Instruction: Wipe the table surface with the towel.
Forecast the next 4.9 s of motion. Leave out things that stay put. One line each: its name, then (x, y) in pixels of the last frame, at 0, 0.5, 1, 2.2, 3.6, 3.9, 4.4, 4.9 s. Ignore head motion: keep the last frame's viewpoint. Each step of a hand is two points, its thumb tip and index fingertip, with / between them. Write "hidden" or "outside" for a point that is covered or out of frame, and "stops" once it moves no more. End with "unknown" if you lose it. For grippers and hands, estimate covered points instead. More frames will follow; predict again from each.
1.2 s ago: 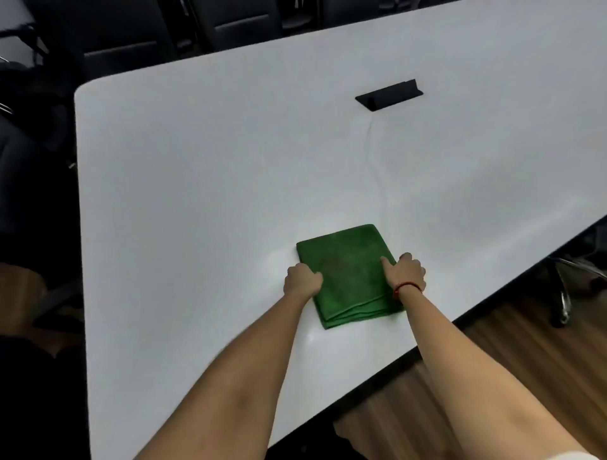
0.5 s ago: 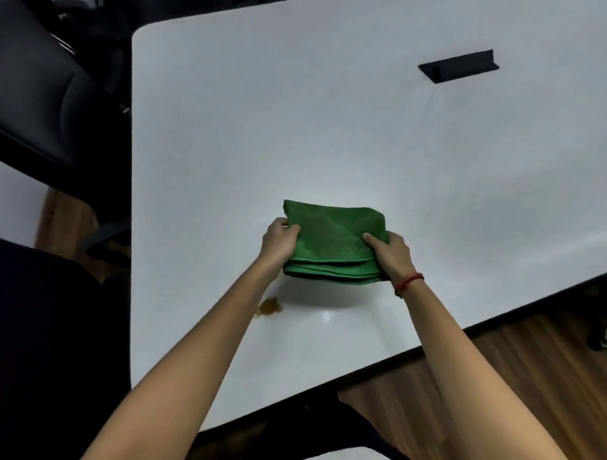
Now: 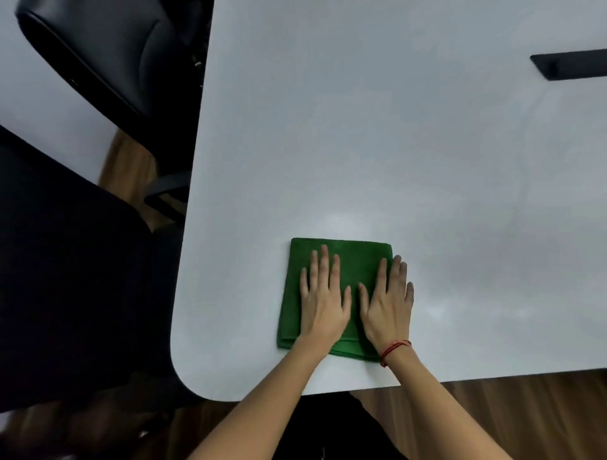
green folded towel: (336, 298) (287, 290) (210, 364) (416, 304) (305, 274) (400, 253) (439, 345) (425, 358)
left hand: (347, 288)/(332, 260) (281, 271)/(267, 252) (198, 363)/(170, 353) (420, 283)/(411, 262) (307, 258)/(285, 247) (408, 238)/(387, 219) (450, 333)/(435, 300) (402, 333)/(410, 307)
right hand: (364, 284)/(385, 264) (292, 271)/(309, 249) (207, 346)/(213, 320) (435, 285)/(461, 277) (313, 250)/(322, 233) (419, 233)/(432, 216) (460, 337)/(487, 327) (470, 337)/(480, 312)

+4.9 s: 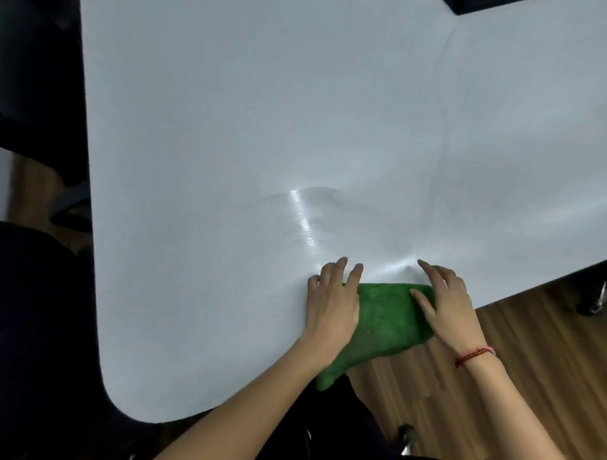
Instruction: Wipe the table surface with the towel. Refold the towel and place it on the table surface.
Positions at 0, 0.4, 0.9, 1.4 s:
green folded towel: (376, 324) (372, 347) (453, 315) (390, 224)
left hand: (350, 306)/(354, 277) (333, 337)/(336, 327) (392, 273)/(394, 265) (374, 279)/(374, 260)
right hand: (415, 293)/(421, 267) (407, 339)/(400, 328) (567, 273)/(525, 257) (462, 259)/(438, 249)

